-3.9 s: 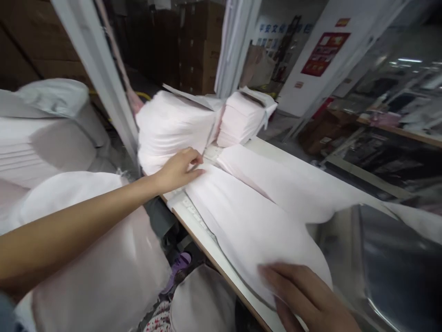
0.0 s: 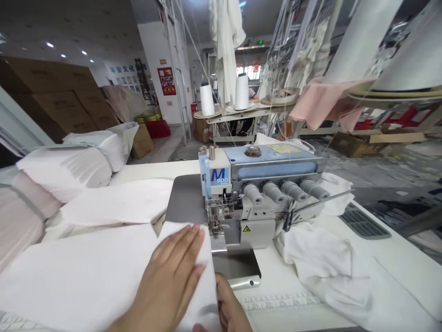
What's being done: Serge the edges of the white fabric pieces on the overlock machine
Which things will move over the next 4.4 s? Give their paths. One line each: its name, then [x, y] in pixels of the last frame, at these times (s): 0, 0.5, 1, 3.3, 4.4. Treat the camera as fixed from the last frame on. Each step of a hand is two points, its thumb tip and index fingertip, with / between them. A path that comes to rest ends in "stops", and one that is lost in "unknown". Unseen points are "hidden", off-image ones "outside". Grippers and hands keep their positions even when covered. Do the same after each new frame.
white fabric piece with rounded end: [190, 295] [191, 294] [189, 284] [190, 232] [173, 224]
left hand: [197, 259]/[209, 231] [207, 228]/[210, 226] [172, 306]/[184, 288] [182, 260]/[205, 246] [188, 235]/[210, 230]
right hand: [197, 325]/[196, 282] [212, 303]/[202, 270] [205, 308]/[207, 275] [188, 280]/[182, 271] [210, 273]/[199, 276]

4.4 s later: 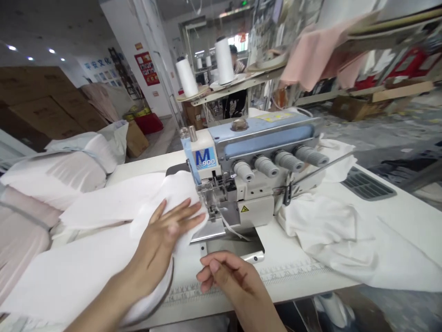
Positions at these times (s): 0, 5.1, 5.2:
white fabric piece with rounded end: [164, 217] outside outside
white fabric piece with rounded end: [79, 272] [71, 286] [69, 283]
left hand: [180, 226]/[207, 217] [13, 301]/[36, 281] [4, 314]/[36, 284]
right hand: [209, 259]/[201, 263] [113, 307]/[105, 316] [108, 305]/[103, 317]

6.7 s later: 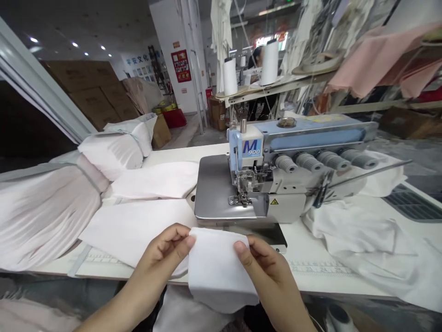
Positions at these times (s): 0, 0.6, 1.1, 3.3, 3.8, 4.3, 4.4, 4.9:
white fabric piece with rounded end: [220, 269] [206, 271] [201, 267] [207, 249] [229, 240] [241, 241] [231, 242] [227, 235]
left hand: [194, 237]/[193, 247] [190, 248]/[182, 266] [183, 243]/[180, 247] [226, 184]/[224, 181] [243, 239]/[248, 211] [241, 209]/[243, 203] [234, 192]/[234, 193] [215, 240]/[219, 232]
right hand: [235, 244]/[230, 253] [225, 250]/[225, 263] [220, 250]/[216, 262] [226, 263]/[228, 261] unknown

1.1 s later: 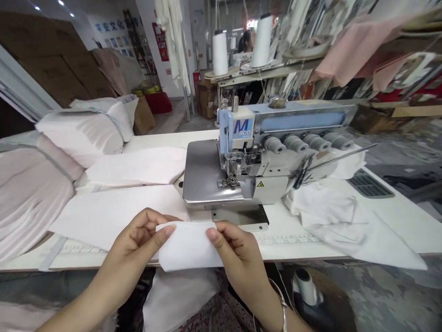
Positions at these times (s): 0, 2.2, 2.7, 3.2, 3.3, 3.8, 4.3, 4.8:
white fabric piece with rounded end: [190, 247] [196, 231] [218, 220] [229, 220] [219, 222] [215, 216] [210, 228] [211, 227]
left hand: [171, 226]/[168, 231] [214, 167]/[213, 165] [230, 219]/[236, 193] [229, 190]/[231, 185] [223, 174]/[222, 177] [204, 221]/[208, 214] [194, 261]/[201, 243] [189, 277]/[197, 252]
right hand: [209, 230]/[205, 241] [214, 242]/[216, 240] unknown

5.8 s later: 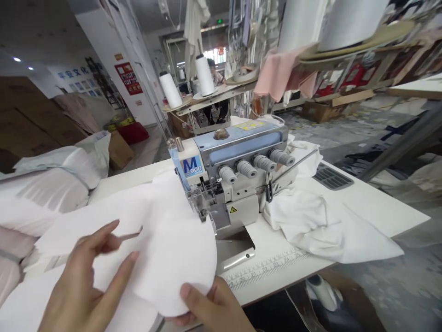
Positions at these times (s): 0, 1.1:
left hand: [141, 253]/[134, 217] [186, 278]/[206, 238]
right hand: [182, 280]/[175, 283] [199, 249]/[192, 268]

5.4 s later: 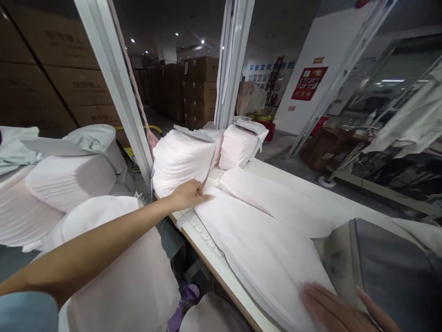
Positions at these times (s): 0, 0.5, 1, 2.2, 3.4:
white fabric piece with rounded end: [259, 254] [259, 254] [258, 246] outside outside
left hand: [209, 198]/[200, 196] [212, 193]/[203, 196] [209, 199]/[209, 198] outside outside

